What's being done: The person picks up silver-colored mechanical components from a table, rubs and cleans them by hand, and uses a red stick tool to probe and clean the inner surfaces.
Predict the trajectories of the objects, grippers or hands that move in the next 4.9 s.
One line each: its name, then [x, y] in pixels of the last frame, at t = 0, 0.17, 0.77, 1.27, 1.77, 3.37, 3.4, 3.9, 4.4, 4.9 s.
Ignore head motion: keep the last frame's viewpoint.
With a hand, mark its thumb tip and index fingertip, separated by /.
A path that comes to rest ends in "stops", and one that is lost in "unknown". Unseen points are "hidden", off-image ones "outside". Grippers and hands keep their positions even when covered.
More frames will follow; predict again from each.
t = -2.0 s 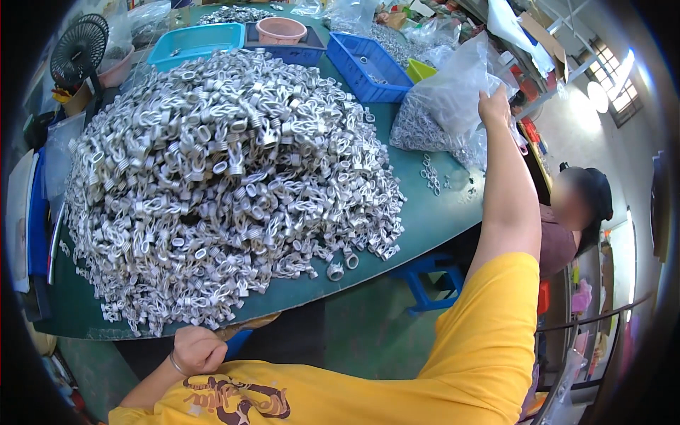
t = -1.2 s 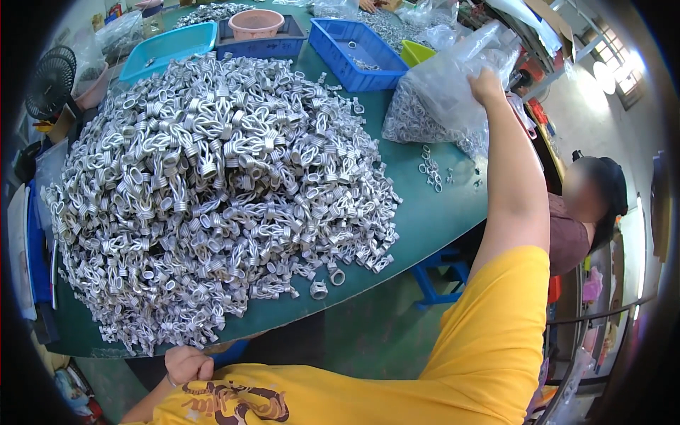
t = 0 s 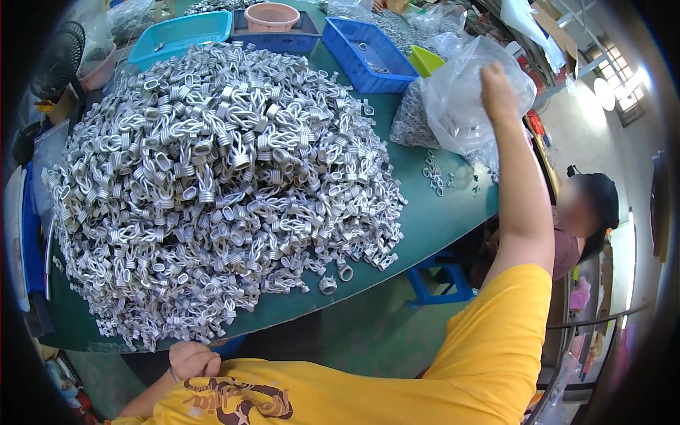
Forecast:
clear plastic bag of metal parts: [462, 101] [459, 103] [464, 103] [351, 221] stops
silver knot-shaped metal part: hidden hidden hidden hidden [206, 306] [223, 370] [224, 371] [221, 372] hidden hidden
left hand: [218, 357]/[214, 359] [219, 358]/[214, 359] [224, 354]/[219, 354] [227, 352]/[221, 350] [219, 364]/[215, 361] [216, 379]/[209, 367] [217, 379]/[209, 366] [212, 367]/[213, 360] [202, 327]/[198, 319] [210, 336]/[206, 326]
right hand: [487, 79]/[482, 72] [483, 116]/[481, 114] [459, 89]/[475, 73] [288, 255]/[275, 252] [219, 314]/[203, 304] [236, 376]/[241, 358] [236, 378]/[243, 359] [226, 378]/[223, 375] [247, 358]/[244, 356] [369, 409]/[370, 407]

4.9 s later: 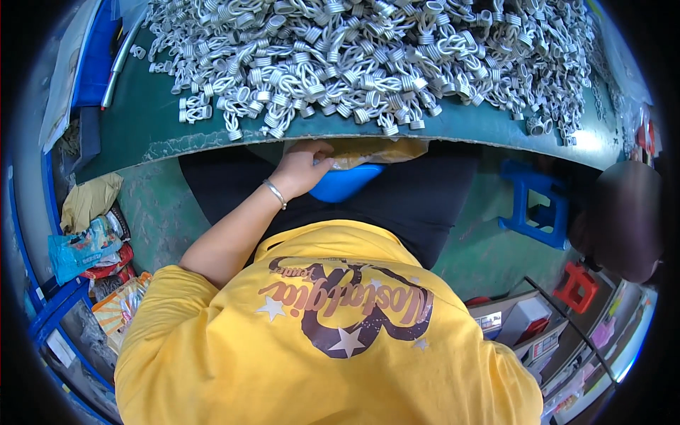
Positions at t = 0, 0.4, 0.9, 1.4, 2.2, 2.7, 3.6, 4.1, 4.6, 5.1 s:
silver knot-shaped metal part: hidden hidden hidden hidden [380, 168] [369, 191] hidden hidden hidden hidden
silver knot-shaped metal part: hidden hidden hidden hidden hidden hidden [406, 107] [390, 144] [380, 178] [379, 184]
left hand: [331, 162]/[327, 150] [329, 161]/[325, 149] [330, 157]/[328, 145] [338, 166]/[338, 152] [369, 206]/[372, 173] [357, 210]/[361, 184] [336, 154]/[334, 149] [374, 159]/[384, 143] [365, 193]/[363, 163] [366, 192]/[364, 169]
right hand: [440, 311]/[440, 308] [445, 252]/[445, 247] [440, 263]/[440, 260] [470, 193]/[469, 189] [405, 166]/[391, 162] [385, 194]/[385, 182] [416, 122]/[419, 100] [408, 141]/[416, 128] [404, 177]/[395, 165] [389, 201]/[426, 172]

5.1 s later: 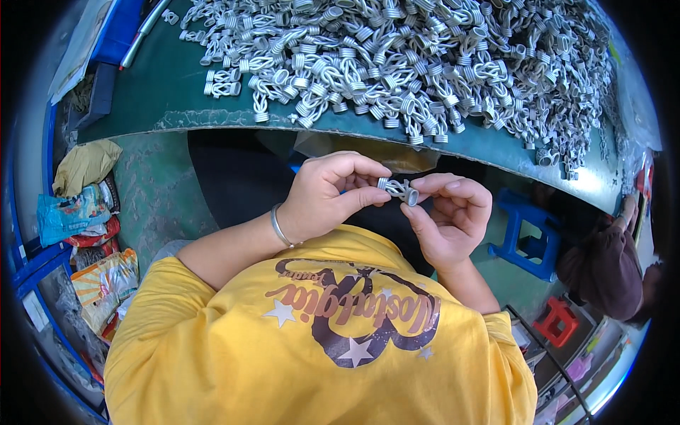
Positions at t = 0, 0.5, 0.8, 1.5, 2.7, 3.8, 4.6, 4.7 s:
silver knot-shaped metal part: [438, 129] [438, 129] [460, 132] [405, 191] hidden hidden hidden hidden
silver knot-shaped metal part: hidden hidden hidden hidden [402, 108] [411, 184] [396, 194] [396, 194]
left hand: [383, 197]/[384, 174] [355, 160]/[354, 156] [379, 181]/[381, 169] [389, 204]/[394, 175] [376, 178]/[384, 166] [384, 194]/[392, 167] [374, 218]/[374, 191] [376, 214]/[374, 192]
right hand: [406, 208]/[447, 185] [445, 144]/[457, 139] [465, 146]/[475, 142] [420, 197]/[417, 181] [420, 123]/[407, 105] [425, 199]/[458, 175] [410, 203]/[433, 184] [410, 202]/[434, 186]

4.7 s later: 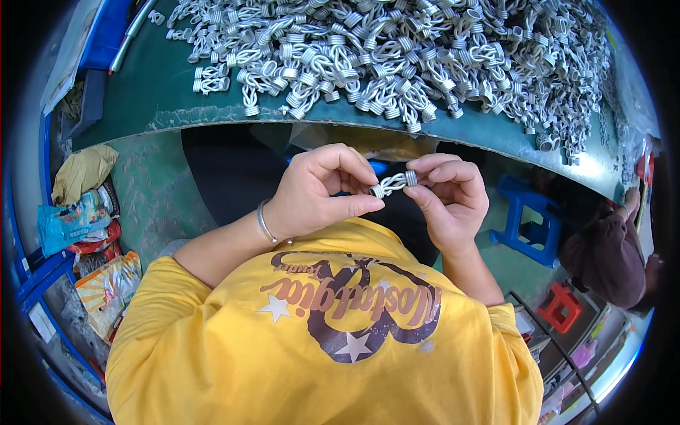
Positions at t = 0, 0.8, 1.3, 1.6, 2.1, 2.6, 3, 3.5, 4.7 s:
silver knot-shaped metal part: [394, 184] [363, 152] hidden hidden hidden hidden hidden hidden hidden
silver knot-shaped metal part: [409, 118] [409, 118] [419, 117] [404, 152] [405, 167] [385, 172] hidden hidden hidden
silver knot-shaped metal part: hidden hidden hidden [420, 100] [420, 100] [420, 100] [420, 98] [401, 163] [360, 144]
left hand: [375, 205]/[371, 182] [342, 146]/[349, 151] [388, 150]/[403, 139] [379, 139]/[395, 139] [387, 182]/[392, 154] [368, 176]/[370, 163] [361, 160]/[362, 152] [383, 178]/[390, 143] [343, 149]/[348, 141]
right hand: [409, 191]/[432, 174] [419, 156]/[430, 149] [424, 139]/[438, 130] [417, 166]/[431, 155] [421, 179]/[439, 158] [427, 158]/[438, 148] [428, 115]/[440, 99] [426, 166]/[419, 154] [439, 141]/[445, 126]

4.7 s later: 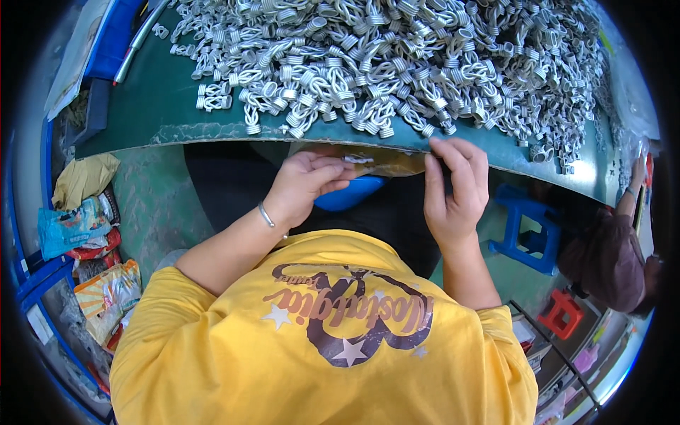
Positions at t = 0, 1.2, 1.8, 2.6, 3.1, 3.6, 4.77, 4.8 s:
silver knot-shaped metal part: [418, 121] [396, 184] [347, 157] hidden hidden hidden hidden hidden
silver knot-shaped metal part: hidden hidden hidden [399, 120] [395, 165] [392, 182] hidden hidden
silver knot-shaped metal part: hidden hidden hidden hidden [399, 131] [399, 131] [387, 174] [387, 175]
left hand: [341, 165]/[346, 156] [373, 194]/[381, 168] [334, 165]/[337, 161] [378, 173]/[392, 154] [372, 177]/[376, 155] [376, 198]/[381, 171] [366, 186]/[373, 166] [366, 186]/[372, 166]
right hand: [433, 156]/[439, 142] [412, 202]/[449, 182] [383, 149]/[394, 130] [408, 134]/[417, 123] [408, 175]/[431, 156] [405, 193]/[426, 175] [405, 180]/[410, 163] [405, 183]/[410, 165]

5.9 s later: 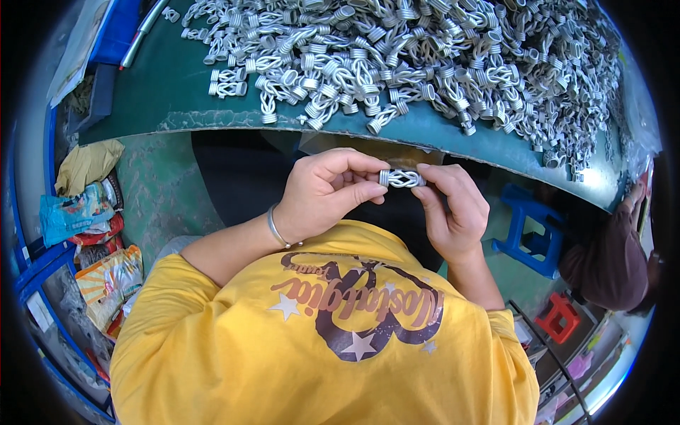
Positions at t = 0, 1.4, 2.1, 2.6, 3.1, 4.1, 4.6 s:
silver knot-shaped metal part: [401, 178] [407, 168] [420, 117] hidden hidden hidden hidden
red stick tool: [133, 42] [133, 42] [133, 42] [133, 42] [130, 40] [149, 19] outside
right hand: [417, 186]/[425, 169] [422, 176]/[431, 161] [430, 134]/[434, 129] [351, 105]/[348, 98] [146, 57]/[145, 48] [132, 73]/[133, 71] unknown

